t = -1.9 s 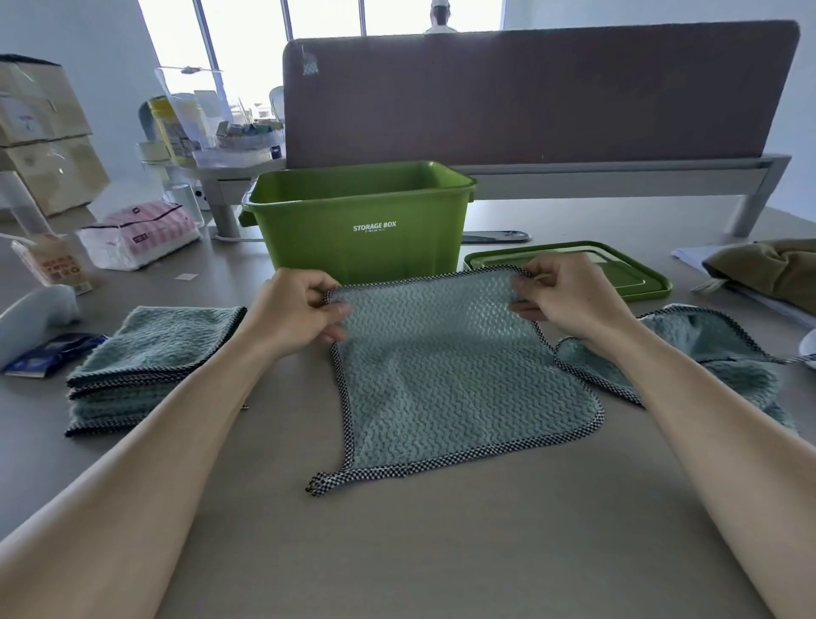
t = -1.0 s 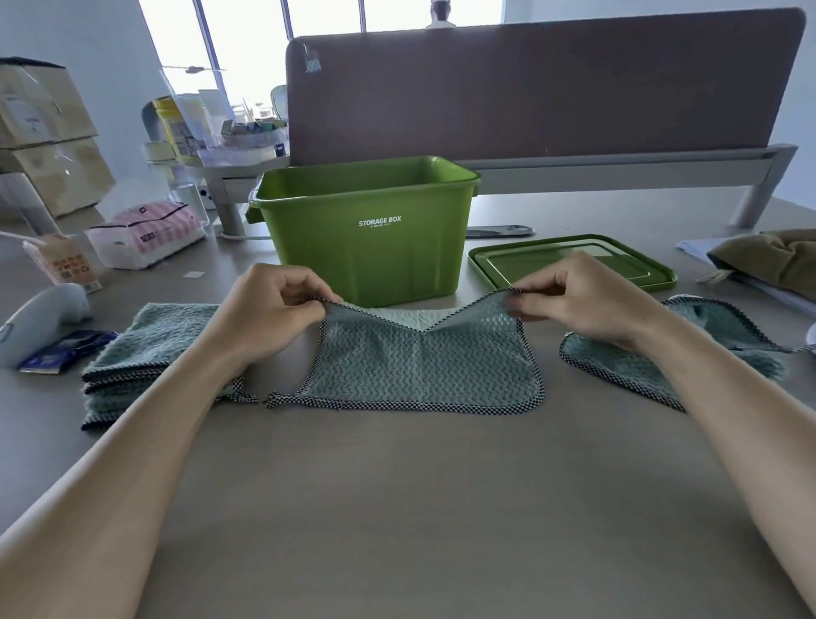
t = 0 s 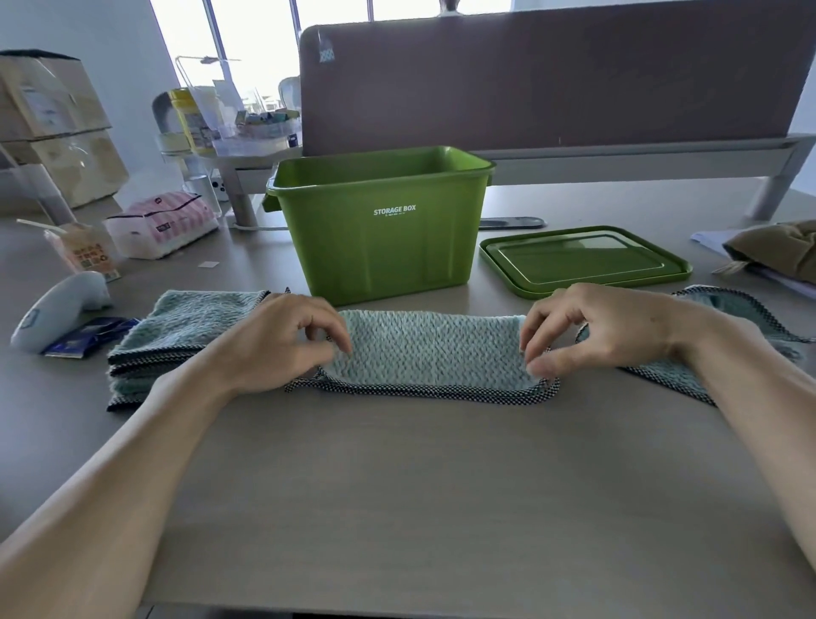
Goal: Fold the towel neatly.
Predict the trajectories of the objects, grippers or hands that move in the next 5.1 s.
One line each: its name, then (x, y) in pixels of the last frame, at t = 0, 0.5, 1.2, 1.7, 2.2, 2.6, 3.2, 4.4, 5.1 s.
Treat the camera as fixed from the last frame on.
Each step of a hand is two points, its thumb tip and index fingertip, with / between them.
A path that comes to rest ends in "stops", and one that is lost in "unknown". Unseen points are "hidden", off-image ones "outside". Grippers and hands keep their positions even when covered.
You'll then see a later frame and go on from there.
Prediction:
teal towel with checkered trim: (433, 354) (435, 356) (447, 375) (450, 376) (448, 344) (452, 357) (456, 362) (459, 359) (431, 338)
left hand: (340, 351)/(355, 357) (407, 354)/(406, 315) (378, 368)/(398, 328) (388, 391)/(413, 388) (420, 308)/(379, 348) (456, 304)/(450, 320) (440, 324)/(449, 300) (464, 340)/(429, 301) (443, 306)/(429, 282)
right hand: (528, 374)/(524, 374) (467, 370)/(460, 316) (513, 354)/(457, 315) (511, 353)/(470, 345) (531, 337)/(488, 347) (498, 314)/(498, 319) (498, 322)/(503, 311) (485, 377)/(483, 307) (464, 348)/(475, 263)

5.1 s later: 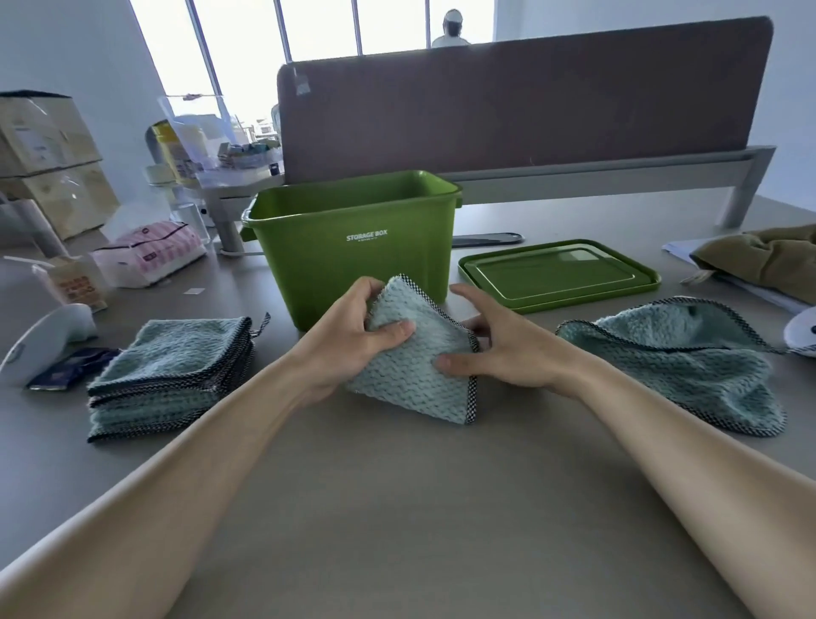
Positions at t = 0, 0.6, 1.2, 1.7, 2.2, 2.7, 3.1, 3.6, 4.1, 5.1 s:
teal towel with checkered trim: (416, 355) (230, 312) (169, 335) (177, 349) (161, 347) stops
teal towel with checkered trim: (682, 357) (682, 357) (682, 357) (682, 357) (682, 357) (682, 357) (652, 378) (499, 382) (401, 375) (413, 354)
left hand: (412, 327)/(399, 304) (195, 304)/(165, 284) (143, 342)/(149, 293) (149, 354)/(146, 327) (254, 306)/(245, 315) (570, 336)/(554, 306) (589, 315)/(590, 331) (469, 260)/(468, 291) (373, 276)/(378, 302) (357, 273)/(365, 284)
right hand: (432, 367)/(444, 283) (271, 307)/(307, 269) (185, 343)/(206, 306) (186, 354)/(219, 320) (294, 323)/(304, 341) (634, 332)/(616, 316) (661, 352)/(663, 317) (536, 343)/(568, 352) (473, 274)/(469, 282) (498, 286)/(498, 289)

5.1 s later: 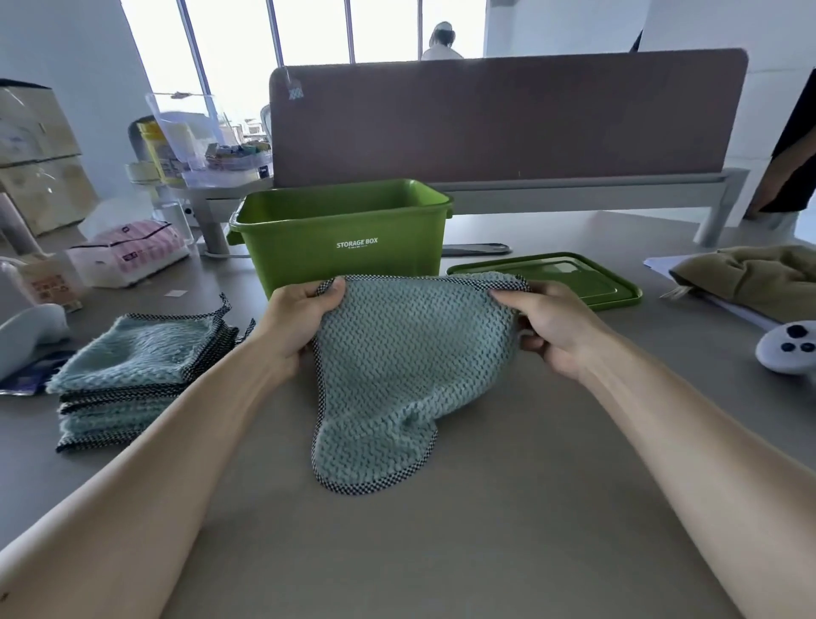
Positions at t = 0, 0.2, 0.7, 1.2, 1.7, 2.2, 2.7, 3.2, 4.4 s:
teal towel with checkered trim: (402, 364) (397, 324) (429, 341) (430, 424) (430, 424) (434, 430) (426, 363) (425, 377) (426, 371)
left hand: (347, 280)/(355, 292) (341, 238)/(347, 253) (327, 341)/(329, 355) (368, 424)/(370, 390) (318, 430)/(343, 416) (339, 461)/(345, 447) (342, 343)/(343, 336) (363, 344)/(355, 349) (361, 329)/(349, 316)
right hand: (488, 297)/(487, 301) (497, 264)/(492, 262) (528, 325)/(519, 325) (513, 385)/(497, 371) (542, 428)/(510, 392) (552, 469)/(526, 468) (494, 342)/(518, 359) (484, 336)/(499, 346) (489, 334)/(505, 332)

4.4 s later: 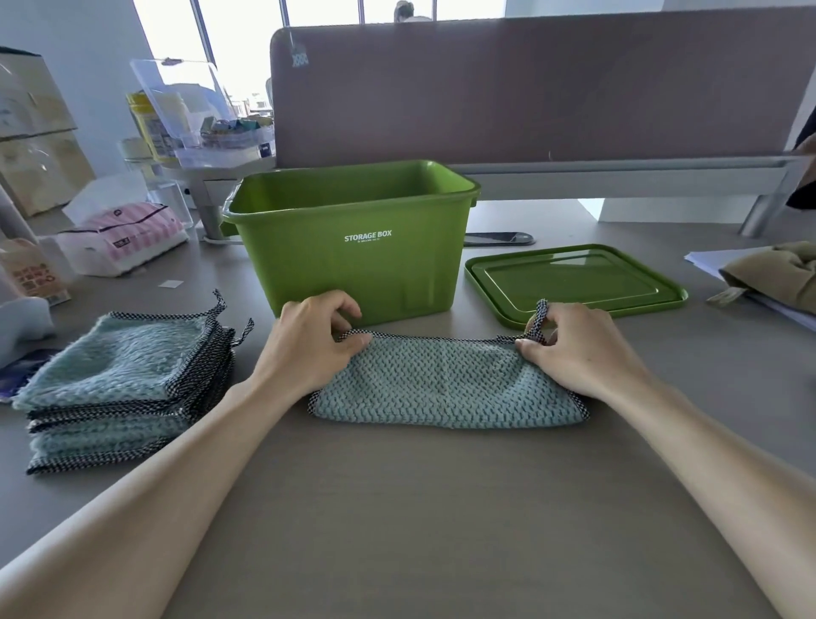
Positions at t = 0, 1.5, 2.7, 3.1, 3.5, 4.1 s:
teal towel with checkered trim: (444, 382) (446, 403) (471, 384) (494, 386) (497, 377) (505, 375)
left hand: (371, 332)/(358, 317) (346, 384)/(406, 395) (448, 358)/(424, 373) (466, 372)/(446, 313) (469, 367)/(459, 327) (463, 366)/(484, 318)
right hand: (515, 341)/(534, 339) (516, 416)/(457, 382) (488, 383)/(477, 376) (506, 355)/(516, 366) (523, 355)/(532, 363) (524, 350)/(548, 334)

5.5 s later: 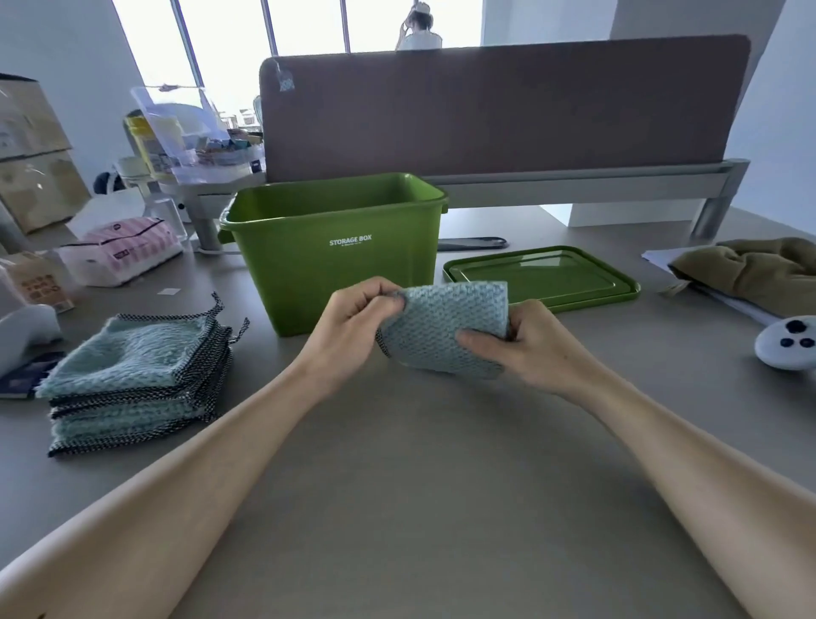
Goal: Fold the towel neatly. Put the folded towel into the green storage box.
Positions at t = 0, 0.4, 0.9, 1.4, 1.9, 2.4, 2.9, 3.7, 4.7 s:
teal towel with checkered trim: (444, 328) (347, 313) (127, 318) (139, 343) (142, 345) (128, 336) (119, 312) (330, 223) (343, 128)
stack of folded teal towels: (134, 419) (134, 419) (134, 419) (134, 419) (130, 418) (121, 414) (107, 412) (328, 323) (350, 175)
left hand: (406, 295)/(411, 316) (308, 307)/(279, 257) (107, 316)/(110, 288) (123, 367)/(129, 327) (134, 372)/(125, 377) (97, 330)/(63, 303) (68, 328)/(11, 255) (332, 292)/(316, 177) (244, 167)/(236, 194)
right hand: (454, 340)/(461, 345) (368, 303)/(368, 301) (164, 306)/(177, 309) (181, 340)/(201, 324) (185, 353)/(218, 316) (166, 343)/(221, 308) (143, 316)/(197, 296) (337, 200)/(339, 216) (348, 122)/(355, 137)

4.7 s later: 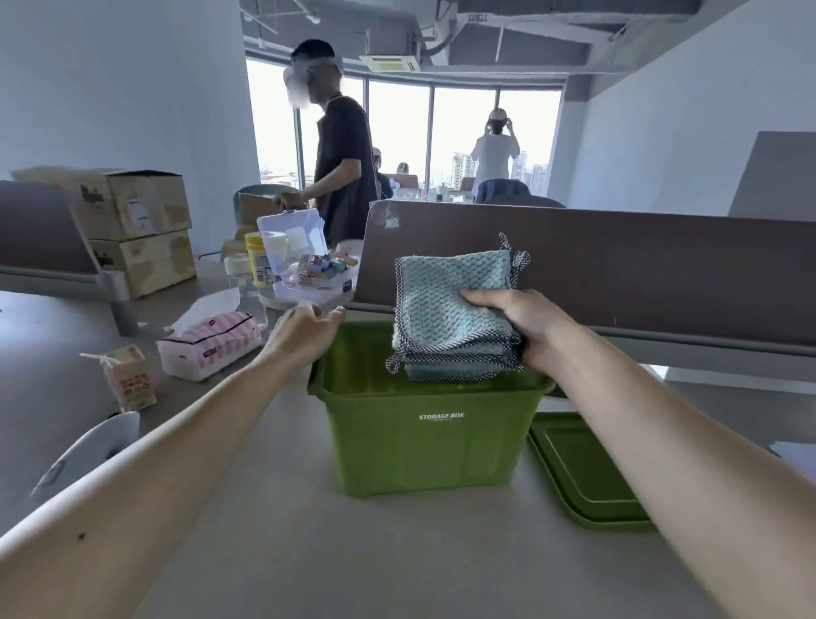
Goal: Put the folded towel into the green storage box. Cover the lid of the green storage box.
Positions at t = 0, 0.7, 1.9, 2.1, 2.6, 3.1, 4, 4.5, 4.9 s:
teal towel with checkered trim: (453, 304) (441, 374) (430, 413) (429, 414) (415, 415) (426, 432) hidden hidden hidden
stack of folded teal towels: (456, 361) (456, 425) (434, 465) (436, 468) (424, 465) hidden hidden hidden hidden
green storage box: (431, 408) (450, 385) (490, 411) (490, 410) (493, 408) (468, 438) (449, 437) stops
green box lid: (597, 468) (597, 468) (597, 468) (597, 468) (597, 468) (597, 468) (597, 468) (597, 468) (646, 454)
left hand: (343, 308)/(329, 326) (353, 302)/(349, 317) (374, 327)/(361, 345) (374, 324)/(361, 342) (375, 322)/(362, 341) (373, 327)/(374, 330) (740, 435)/(696, 450) (681, 533)/(650, 507) (653, 505)/(652, 500)
right hand: (458, 297)/(459, 301) (450, 369)/(442, 361) (431, 403)/(458, 400) (442, 405)/(489, 375) (406, 452)/(398, 377) (457, 393)/(456, 395) (718, 432)/(730, 456) (754, 533)/(732, 501) (757, 529)/(736, 490)

